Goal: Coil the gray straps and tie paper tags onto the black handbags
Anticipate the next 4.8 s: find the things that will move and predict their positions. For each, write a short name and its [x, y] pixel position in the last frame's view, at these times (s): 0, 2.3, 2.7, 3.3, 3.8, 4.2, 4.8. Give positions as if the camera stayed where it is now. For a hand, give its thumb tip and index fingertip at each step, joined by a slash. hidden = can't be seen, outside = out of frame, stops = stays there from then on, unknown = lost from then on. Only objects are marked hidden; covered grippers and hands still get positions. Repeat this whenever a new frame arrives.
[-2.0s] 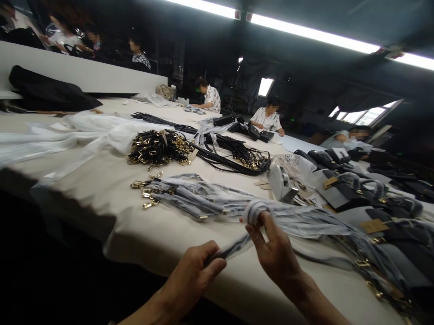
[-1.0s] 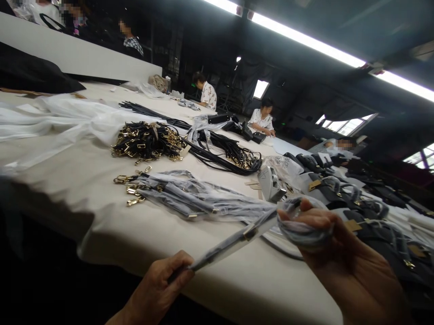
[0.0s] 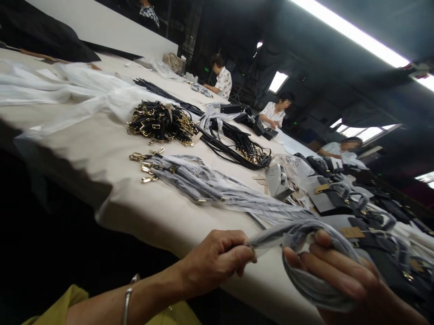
gray strap in translucent sleeve: [305, 248] [310, 230] [322, 226] [301, 240] [271, 229] [239, 240] [239, 255]
left hand: [254, 252]/[254, 266] [210, 275]/[215, 276] [206, 273]/[200, 275] [206, 301]/[214, 293] [221, 266]/[217, 290] [199, 257]/[212, 245] [226, 263]/[223, 249]

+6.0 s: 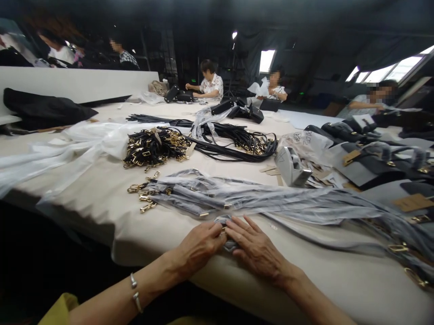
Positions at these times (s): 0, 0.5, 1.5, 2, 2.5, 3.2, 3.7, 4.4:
gray strap in translucent sleeve: [227, 235] [229, 225] [228, 230] [221, 223] [213, 216] [219, 231] [225, 229] [229, 230]
small paper strip: hidden hidden hidden [263, 169] [263, 166] [212, 231] [229, 257] [224, 242]
left hand: [223, 241]/[226, 243] [219, 236]/[229, 235] [221, 238]/[226, 245] unknown
right hand: [236, 252]/[226, 231] [221, 210]/[223, 193] [284, 179]/[279, 182] [260, 169]/[263, 167] [265, 169]/[265, 174] [220, 249]/[213, 236] [224, 242]/[220, 239] [228, 241]/[229, 247]

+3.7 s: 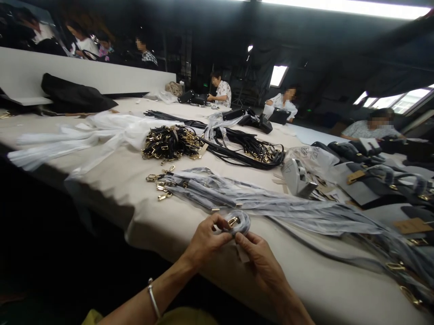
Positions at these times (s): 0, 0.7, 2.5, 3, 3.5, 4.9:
gray strap in translucent sleeve: [237, 223] [240, 225] hidden hidden [251, 211] hidden
small paper strip: [240, 248] [235, 235] hidden hidden [241, 201] hidden
left hand: [230, 235]/[228, 230] [233, 241]/[234, 238] unknown
right hand: [238, 233]/[231, 232] [240, 233]/[238, 240] [299, 185]/[295, 190] [310, 177]/[309, 180] [317, 189]/[317, 191] unknown

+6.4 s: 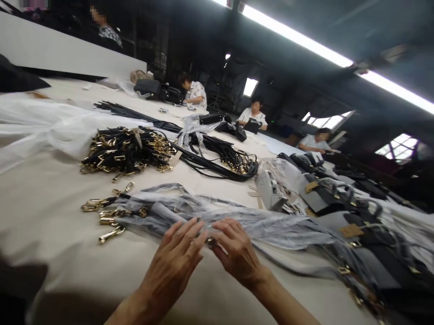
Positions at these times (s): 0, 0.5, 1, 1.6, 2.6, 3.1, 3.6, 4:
gray strap in translucent sleeve: [209, 237] [212, 246] outside outside outside [231, 306] outside [212, 303]
right hand: [213, 244]/[208, 238] [272, 244]/[275, 244] outside outside outside outside outside outside

